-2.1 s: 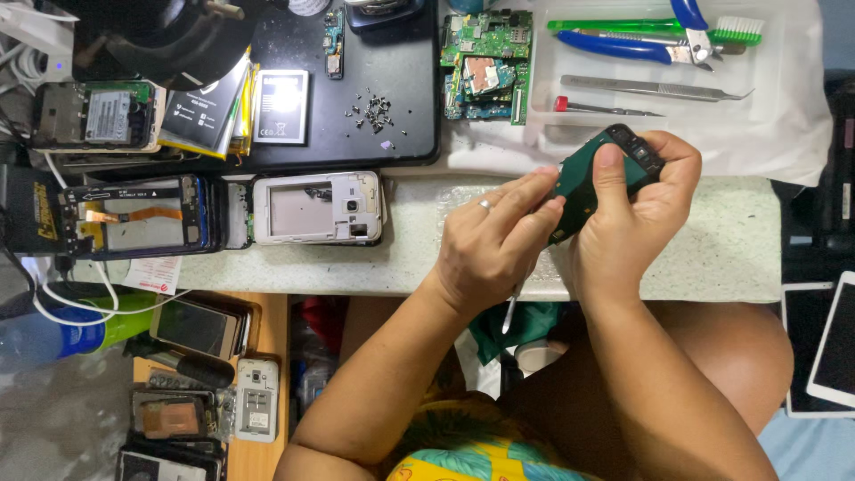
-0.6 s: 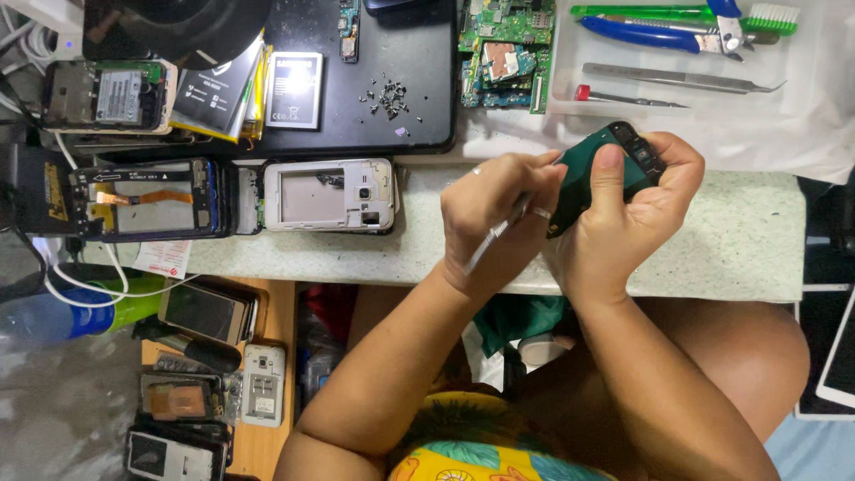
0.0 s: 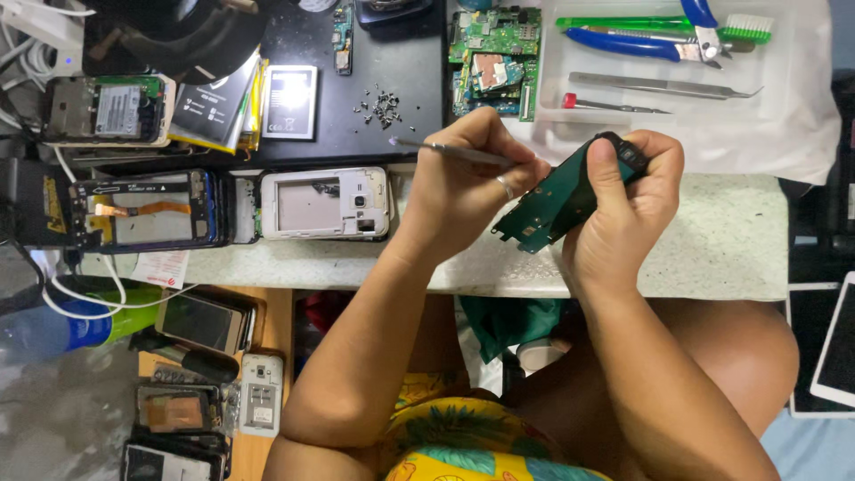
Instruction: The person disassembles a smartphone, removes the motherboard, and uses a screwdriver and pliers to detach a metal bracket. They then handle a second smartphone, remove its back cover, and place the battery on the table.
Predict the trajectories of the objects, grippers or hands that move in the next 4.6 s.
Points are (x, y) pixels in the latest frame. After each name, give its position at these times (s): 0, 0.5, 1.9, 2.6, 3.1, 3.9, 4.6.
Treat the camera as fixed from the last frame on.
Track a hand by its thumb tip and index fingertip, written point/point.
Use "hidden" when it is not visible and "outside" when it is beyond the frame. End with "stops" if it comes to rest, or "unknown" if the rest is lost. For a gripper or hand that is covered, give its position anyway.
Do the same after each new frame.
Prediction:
green smartphone motherboard: (565, 195) (571, 194) (582, 192) (588, 187) (602, 188) (607, 198) (612, 194)
thin metal pry tool: (461, 154) (473, 211) (479, 215) (494, 279) (458, 243) (455, 219) (498, 317)
left hand: (539, 169)/(509, 165) (532, 172)/(519, 163) (529, 178)/(516, 171) (545, 211)/(540, 211) (543, 225)/(519, 222) (542, 230)/(525, 224) (557, 247)/(548, 251)
right hand: (602, 141)/(623, 154) (611, 142)/(633, 143) (631, 142)/(642, 149) (623, 130)/(649, 151) (639, 149)/(659, 154) (640, 164)/(653, 161) (633, 171)/(651, 167)

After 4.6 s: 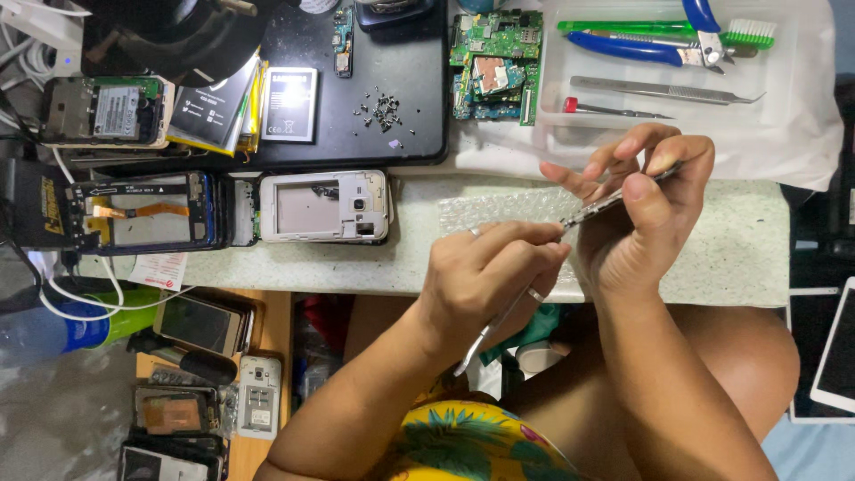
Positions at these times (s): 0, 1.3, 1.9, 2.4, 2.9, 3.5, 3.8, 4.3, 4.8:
green smartphone motherboard: (612, 199) (555, 171) (555, 172) (553, 176) (500, 158) (511, 158) (513, 148) (556, 186) (544, 196)
silver metal shield plate with label: hidden hidden (558, 163) hidden hidden hidden hidden (563, 184) (557, 196)
thin metal pry tool: (497, 321) (508, 323) (503, 327) (483, 303) (403, 235) (410, 225) (416, 235) (441, 269) (468, 306)
left hand: (556, 251)/(548, 255) (541, 234)/(541, 222) (542, 226)/(532, 229) (532, 218)/(524, 227) (453, 187)/(436, 192) (459, 182)/(442, 190) (474, 187)/(457, 191) (549, 258)/(516, 279) (534, 274)/(515, 282)
right hand: (633, 176)/(651, 172) (538, 201)/(595, 106) (552, 199)/(589, 115) (533, 204)/(590, 117) (533, 211)/(551, 146) (546, 212)/(555, 152) (555, 203)/(555, 148) (565, 237)/(596, 120) (626, 175)/(581, 141)

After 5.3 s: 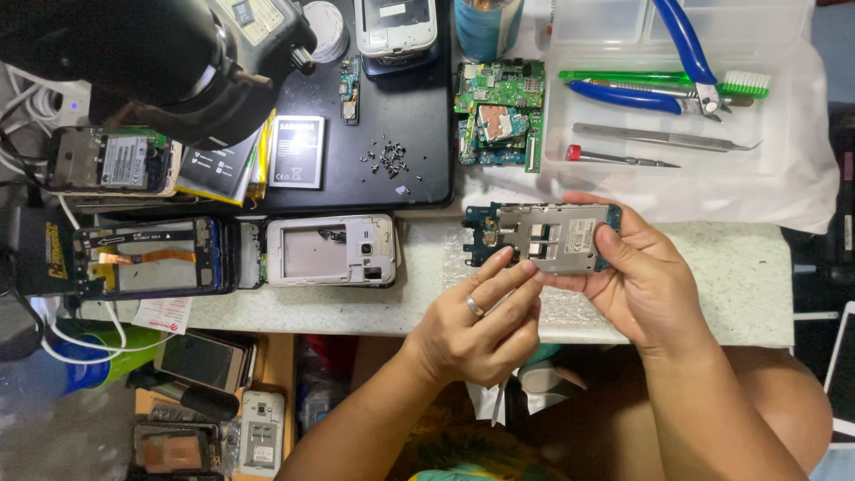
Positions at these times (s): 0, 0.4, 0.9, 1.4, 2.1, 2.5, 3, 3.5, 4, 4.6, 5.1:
green smartphone motherboard: (541, 238) (541, 230) (552, 226) (548, 232) (519, 220) (528, 220) (529, 221) (525, 222) (544, 233) (536, 239) (547, 238)
silver metal shield plate with label: (554, 238) (555, 232) (559, 226) (557, 233) (527, 220) (532, 220) (536, 221) (533, 221) (554, 230) (545, 233) (555, 235)
thin metal pry tool: (501, 394) (481, 403) (457, 223) (453, 230) (413, 200) (432, 202) (453, 206) (464, 192) (497, 213) (460, 193) (488, 202)
left hand: (538, 307)/(522, 313) (534, 317)/(521, 318) (507, 217)/(490, 178) (507, 228)/(501, 221) (474, 197)/(470, 183) (486, 204)/(481, 195) (496, 197)/(484, 193) (490, 190)/(483, 186) (514, 214)/(495, 223) (495, 209)/(486, 211) (504, 226)/(490, 225)
right hand: (606, 226)/(571, 199) (609, 219)/(576, 192) (611, 219)/(586, 189) (608, 219)/(574, 199) (595, 224)/(565, 191) (591, 217)/(567, 192) (588, 218)/(570, 190) (588, 218)/(570, 190) (604, 215)/(589, 190) (595, 215)/(572, 189) (603, 214)/(589, 189)

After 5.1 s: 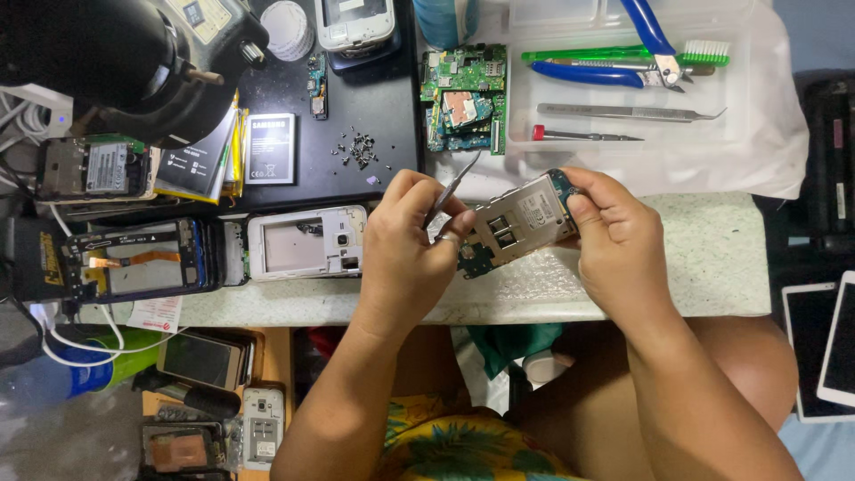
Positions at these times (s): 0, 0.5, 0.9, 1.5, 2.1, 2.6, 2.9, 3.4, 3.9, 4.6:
green smartphone motherboard: (513, 224) (509, 228) (498, 219) (486, 222) (488, 217) (510, 217) (533, 225) (552, 219) (549, 225) (556, 237)
silver metal shield plate with label: (521, 220) (516, 223) hidden hidden hidden hidden (532, 215) (550, 206) (547, 210) (549, 221)
thin metal pry tool: (450, 191) (447, 194) (475, 328) (478, 343) (483, 333) (412, 298) (420, 249) (510, 324) (509, 326) (518, 350)
left hand: (468, 214)/(453, 214) (465, 212)/(448, 212) (448, 265)/(454, 271) (459, 271)/(462, 291) (462, 262)/(460, 283) (476, 265)/(456, 266) (490, 255)/(472, 250) (497, 269)/(514, 238) (508, 272)/(514, 241) (508, 280)/(509, 253)
right hand: (570, 197)/(556, 172) (567, 200)/(550, 193) (583, 199)/(562, 169) (569, 216)/(548, 165) (571, 216)/(553, 161) (598, 213)/(569, 164) (608, 187)/(511, 168) (621, 167)/(545, 139) (624, 172)/(542, 148) (674, 217)/(558, 156)

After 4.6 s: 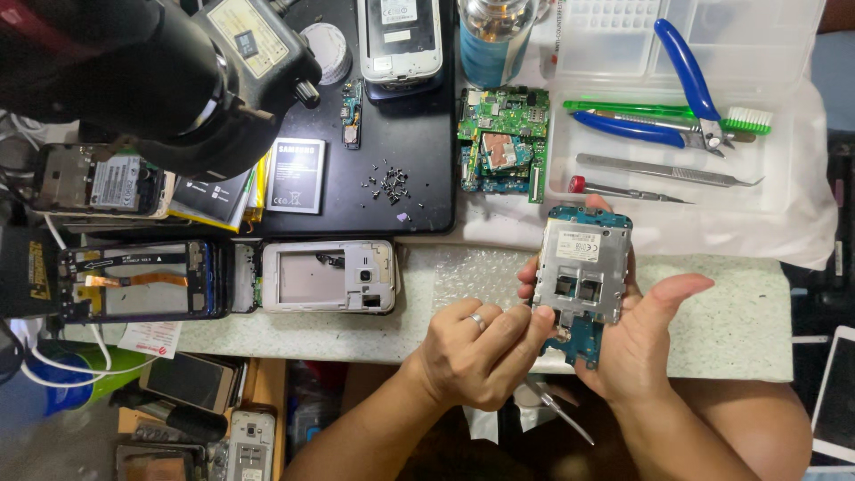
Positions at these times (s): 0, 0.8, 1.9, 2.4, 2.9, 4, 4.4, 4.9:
green smartphone motherboard: (585, 285) (605, 287) (595, 286) (601, 265) (607, 267) (586, 275) (591, 278) (565, 290)
silver metal shield plate with label: (583, 271) (586, 277) (587, 275) (587, 257) (575, 253) (555, 257) (563, 266) (533, 286)
thin metal pry tool: (550, 404) (540, 401) (537, 412) (481, 275) (463, 262) (462, 261) (475, 250) (474, 237)
left hand: (538, 328)/(545, 303) (522, 333)/(540, 309) (535, 329)/(541, 315) (538, 307)/(534, 258) (514, 282)/(521, 250) (519, 278)/(515, 264) (521, 277)/(522, 252) (514, 266)/(502, 256)
right hand: (714, 283)/(587, 201) (735, 235)/(590, 209) (691, 252)/(585, 229) (675, 244)/(594, 213) (666, 229)/(581, 211) (640, 252)/(563, 229) (650, 253)/(562, 231) (610, 262)/(537, 234)

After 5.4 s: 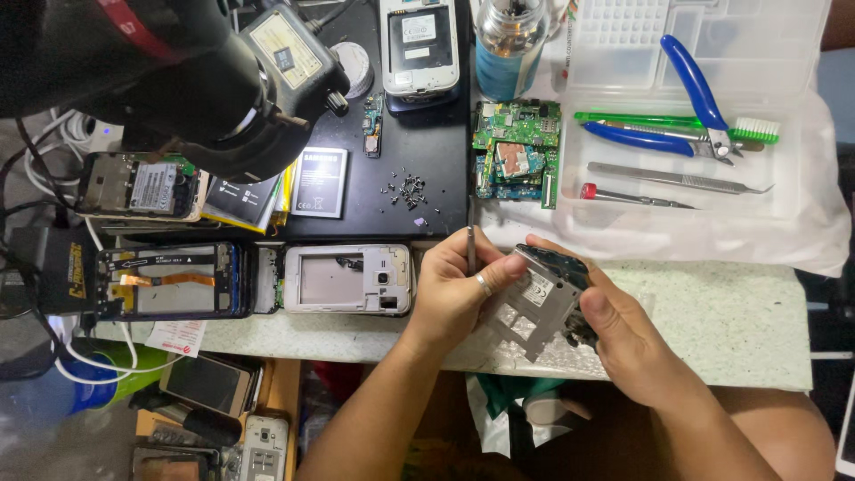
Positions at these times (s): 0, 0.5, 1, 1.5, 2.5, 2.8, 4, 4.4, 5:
green smartphone motherboard: (566, 283) (572, 288) (579, 284) (590, 280) (564, 292) (567, 290) (594, 284) (573, 295) (580, 282)
silver metal shield plate with label: (532, 303) (531, 299) (553, 277) (578, 270) (524, 197) (528, 196) (600, 283) (580, 277) (587, 275)
thin metal pry tool: (472, 254) (457, 248) (527, 352) (553, 359) (438, 171) (444, 168) (594, 396) (554, 350) (581, 413)
left hand: (516, 260)/(499, 269) (501, 255)/(480, 264) (519, 304)/(545, 280) (547, 294)/(560, 267) (500, 173)/(492, 200) (507, 175)/(494, 203) (576, 332)/(594, 285) (538, 283)/(557, 257) (588, 348)/(592, 318)
right hand: (594, 287)/(536, 251) (596, 273)/(543, 243) (636, 234)/(552, 218) (647, 235)/(570, 215) (615, 242)/(527, 262) (615, 237)/(532, 262) (652, 244)/(568, 223) (626, 252)/(549, 248) (628, 237)/(553, 225)

